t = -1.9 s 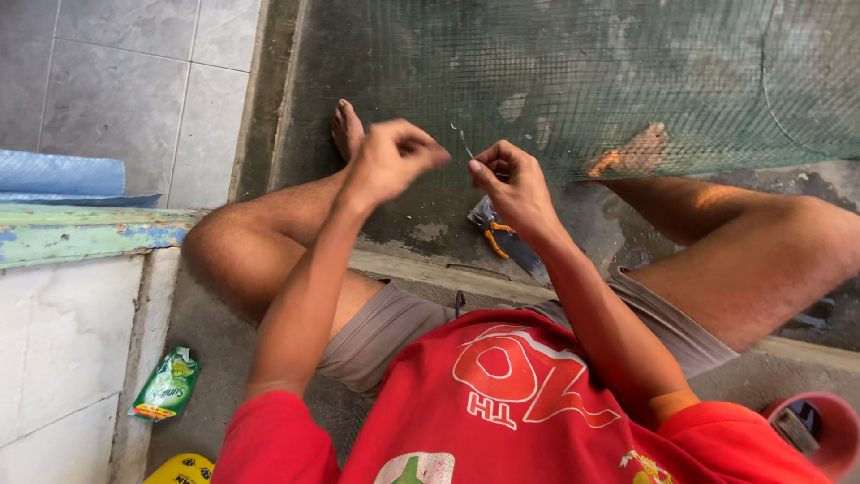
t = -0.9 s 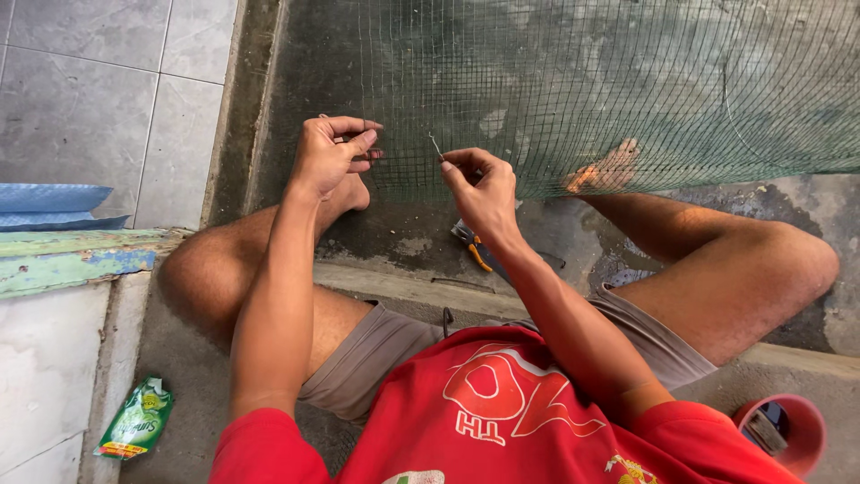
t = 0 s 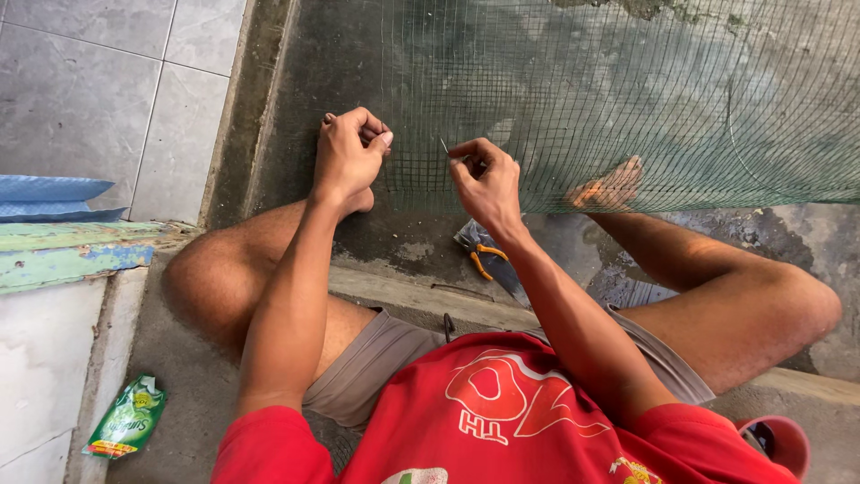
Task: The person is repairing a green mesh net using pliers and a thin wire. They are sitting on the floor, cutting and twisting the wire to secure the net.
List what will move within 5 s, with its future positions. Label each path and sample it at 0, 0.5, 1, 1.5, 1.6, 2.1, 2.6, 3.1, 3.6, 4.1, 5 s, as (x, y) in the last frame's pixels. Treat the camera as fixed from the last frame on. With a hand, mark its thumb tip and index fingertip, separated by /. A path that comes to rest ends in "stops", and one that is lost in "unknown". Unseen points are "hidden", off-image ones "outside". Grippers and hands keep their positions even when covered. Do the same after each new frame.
thin metal wire: (446, 149) (448, 155) (449, 155) (407, 156) (402, 156) (391, 143) (391, 143) (393, 146) (384, 145) (376, 152) (384, 148)
left hand: (389, 132)/(383, 136) (385, 135)/(381, 138) (389, 140)/(385, 140) (386, 140)/(385, 135) (387, 141)/(384, 135) (382, 138)/(387, 136) (380, 124)/(378, 131) (386, 131)/(376, 135) (383, 150)/(380, 159) (380, 135)/(366, 127) (379, 140)/(385, 138)
right hand: (456, 159)/(455, 156) (449, 166)/(458, 164) (447, 157)/(459, 166) (412, 165)/(422, 169) (401, 161)/(413, 164) (390, 153)/(405, 154) (395, 152)/(401, 148) (393, 149)/(393, 146) (388, 133)/(388, 141) (409, 173)/(380, 156) (390, 155)/(393, 146)

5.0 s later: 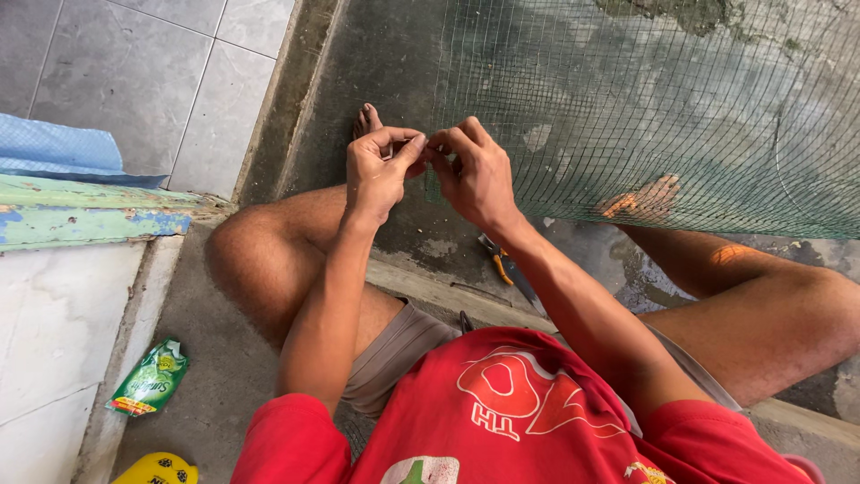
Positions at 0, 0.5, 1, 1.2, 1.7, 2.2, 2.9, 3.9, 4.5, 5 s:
thin metal wire: (425, 145) (367, 147) (399, 148) (382, 182) (385, 140) (344, 172) (378, 161) (379, 140) (398, 147) (417, 218)
orange-handled pliers: (500, 262) (500, 262) (500, 262) (500, 262) (487, 240) (476, 241) (462, 201) (438, 183) (446, 178) (469, 194)
left hand: (420, 137)/(425, 135) (419, 146)/(418, 146) (426, 153)/(424, 144) (431, 150)/(423, 142) (390, 115)/(382, 110) (386, 112)/(379, 108) (425, 149)/(429, 142) (412, 147)/(410, 130) (412, 149)/(413, 131) (437, 188)/(424, 149)
right hand: (430, 152)/(434, 143) (434, 138)/(441, 129) (459, 145)/(465, 161) (488, 248)/(498, 259) (481, 248)/(499, 232) (463, 241)/(469, 245) (469, 212)/(449, 217) (449, 189)/(430, 202) (457, 181)/(443, 202) (483, 166)/(493, 190)

